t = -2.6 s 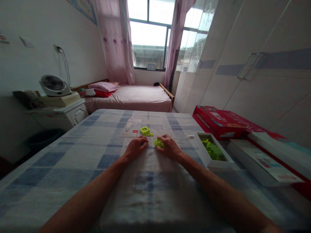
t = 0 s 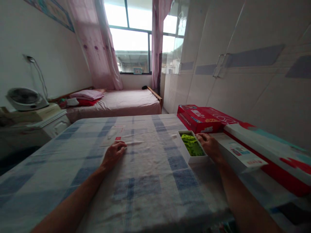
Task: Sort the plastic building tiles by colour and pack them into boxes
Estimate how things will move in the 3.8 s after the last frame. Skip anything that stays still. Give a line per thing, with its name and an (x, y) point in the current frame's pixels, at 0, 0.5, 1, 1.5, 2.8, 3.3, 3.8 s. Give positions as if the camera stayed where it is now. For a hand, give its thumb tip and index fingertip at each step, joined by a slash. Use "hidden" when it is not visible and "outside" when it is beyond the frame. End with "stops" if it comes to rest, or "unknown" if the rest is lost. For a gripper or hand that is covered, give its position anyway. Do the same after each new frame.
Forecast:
white box lid with red label: (115, 135) (115, 135) (113, 133) (161, 134) (200, 148) hidden hidden
white cardboard box base: (192, 148) (192, 148) (192, 148) (192, 148) (201, 156) hidden hidden
left hand: (124, 147)/(127, 147) (121, 143)/(122, 140) (120, 138)/(110, 137) (158, 137)/(158, 135) (206, 153)/(190, 146) unknown
right hand: (197, 135)/(195, 136) (197, 136)/(195, 136) (197, 136)/(194, 136) (196, 138)/(194, 132) (211, 155)/(204, 145) unknown

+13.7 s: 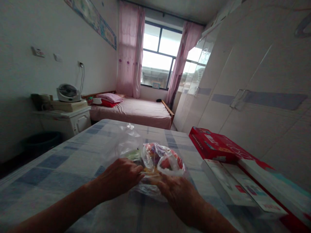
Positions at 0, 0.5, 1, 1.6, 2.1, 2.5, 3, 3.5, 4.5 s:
clear plastic bag of colourful tiles: (151, 167) (153, 165) (150, 164) (148, 165) (149, 166) (151, 170) (148, 170) (152, 170) (147, 172)
left hand: (141, 174)/(139, 175) (132, 159)/(143, 153) (127, 156)/(130, 158) (137, 151)/(131, 139) (134, 141)/(134, 150) unknown
right hand: (162, 188)/(154, 183) (165, 141)/(164, 132) (165, 132)/(169, 140) (151, 148)/(149, 144) (156, 154)/(154, 141) (161, 138)/(160, 143) (163, 150)/(160, 148) (179, 161)/(179, 158) (177, 158)/(176, 160)

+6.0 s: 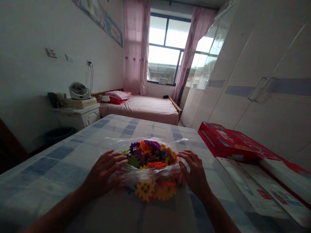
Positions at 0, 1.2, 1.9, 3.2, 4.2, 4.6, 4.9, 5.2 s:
green gear tile: (133, 162) (132, 160) (132, 139) (96, 145) stops
green gear tile: hidden hidden hidden (122, 155) (125, 149) (126, 149) (126, 148) (119, 145)
left hand: (121, 174)/(127, 162) (129, 159)/(129, 157) (132, 137)/(130, 132) (123, 155)/(128, 151) (122, 149)/(124, 147) (127, 156)/(125, 146) (122, 150)/(120, 145) (118, 147)/(117, 140)
right hand: (182, 162)/(178, 156) (183, 151)/(181, 150) (163, 151)/(160, 148) (163, 165)/(163, 168) (175, 157)/(173, 155) stops

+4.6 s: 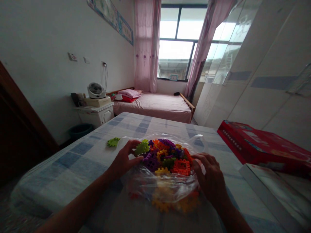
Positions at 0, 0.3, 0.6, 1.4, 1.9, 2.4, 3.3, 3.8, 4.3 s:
green gear tile: (142, 148) (142, 148) (135, 144) (115, 142) stops
green gear tile: hidden hidden hidden (167, 165) (165, 167) (163, 166) (167, 152) (165, 148) (125, 124)
left hand: (142, 156)/(140, 145) (138, 149)/(136, 143) (134, 146)/(132, 138) (168, 165)/(170, 163) (169, 167)/(171, 165) (165, 167)/(167, 168) (162, 157)/(166, 156) (160, 150)/(162, 150) (121, 125)/(120, 125)
right hand: (195, 161)/(191, 158) (194, 161)/(191, 157) (194, 161)/(191, 159) (192, 162)/(188, 161) (192, 163)/(188, 161) (193, 162)/(188, 161) (190, 164)/(187, 157) (189, 165)/(185, 164) (187, 165)/(183, 160)

